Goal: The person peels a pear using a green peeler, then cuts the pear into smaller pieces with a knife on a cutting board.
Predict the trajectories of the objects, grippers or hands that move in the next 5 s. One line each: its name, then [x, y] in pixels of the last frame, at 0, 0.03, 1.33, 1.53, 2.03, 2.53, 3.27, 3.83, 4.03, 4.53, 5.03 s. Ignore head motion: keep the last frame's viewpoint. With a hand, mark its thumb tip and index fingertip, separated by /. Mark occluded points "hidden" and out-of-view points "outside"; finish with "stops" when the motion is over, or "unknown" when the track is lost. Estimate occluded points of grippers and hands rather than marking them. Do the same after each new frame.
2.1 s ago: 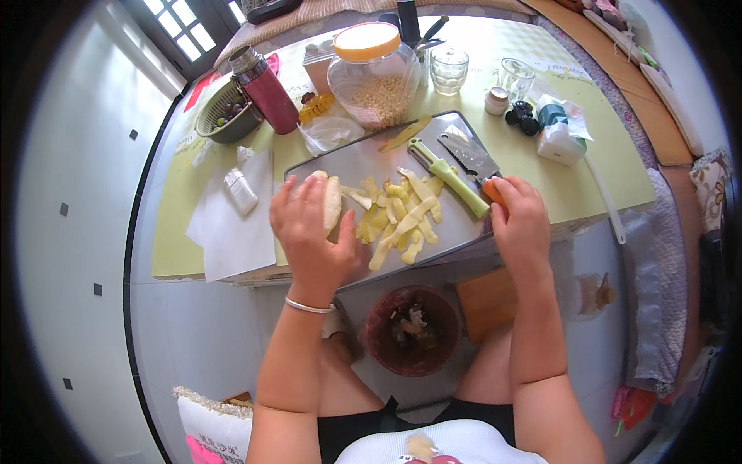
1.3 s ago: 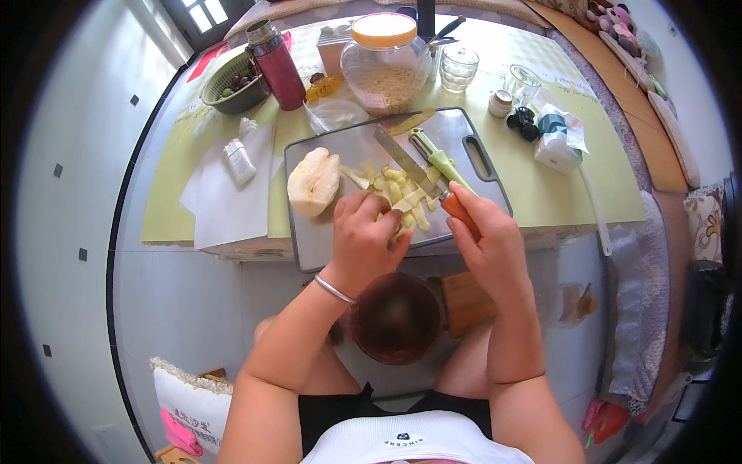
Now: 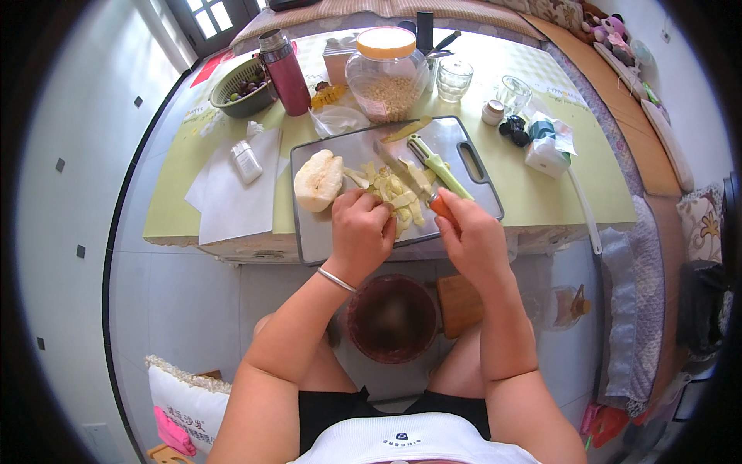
knife with orange handle: [415, 183] [415, 191] [417, 178] [416, 182] [415, 183] [383, 207] [362, 199] [355, 190] [353, 190] [350, 177] [332, 184]
peeled pear: [318, 181] [318, 181] [318, 181] [318, 181] [318, 177] [324, 183] [321, 185] [319, 183] [319, 183] [317, 182] [299, 189]
left hand: [391, 218]/[391, 209] [391, 219]/[391, 209] [393, 221]/[393, 209] [394, 222]/[393, 209] [320, 185]/[303, 155] [311, 196]/[303, 172] [326, 198]/[309, 173] [332, 196]/[310, 174] [333, 196]/[311, 174] [338, 191]/[314, 173] [323, 196]/[300, 181]
right hand: [438, 218]/[441, 189] [439, 218]/[442, 190] [440, 214]/[443, 189] [437, 216]/[440, 190] [436, 214]/[440, 187] [395, 240]/[396, 200] [380, 242]/[380, 199] [375, 236]/[374, 195] [375, 233]/[374, 193] [374, 223]/[372, 186] [359, 229]/[351, 196]

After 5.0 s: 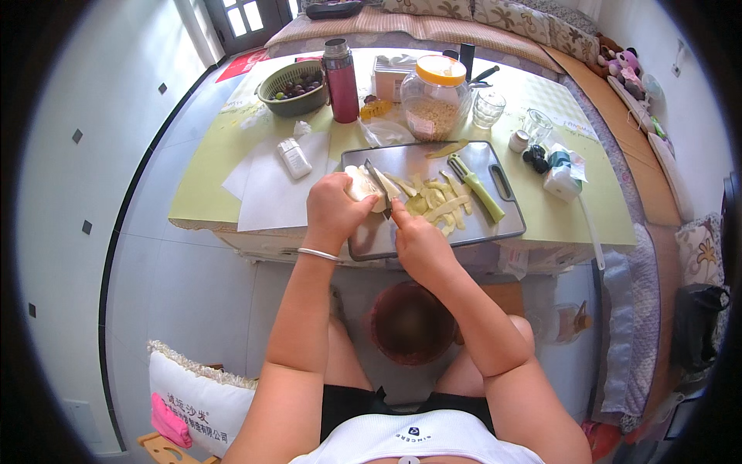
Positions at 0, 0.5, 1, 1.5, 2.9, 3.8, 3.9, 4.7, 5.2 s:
knife with orange handle: [381, 189] [438, 203] [455, 181] [471, 179] [466, 196] stops
peeled pear: [362, 188] [360, 187] [378, 179] stops
pear slice: [391, 188] [391, 188] [398, 185] hidden [500, 377] [522, 352] [521, 351] [506, 386] hidden
left hand: [372, 199]/[350, 183] [360, 194]/[346, 176] [397, 199]/[406, 188] [392, 187]/[395, 180] [466, 389]/[492, 381] [496, 353]/[516, 334] [494, 353]/[516, 333] [482, 398]/[494, 385] [501, 333]/[487, 336]
right hand: [403, 231]/[397, 202] [452, 236]/[455, 204] [472, 225]/[478, 193] [484, 220]/[492, 190] [484, 226]/[487, 202] [484, 224]/[486, 201] [483, 224]/[485, 201] stops

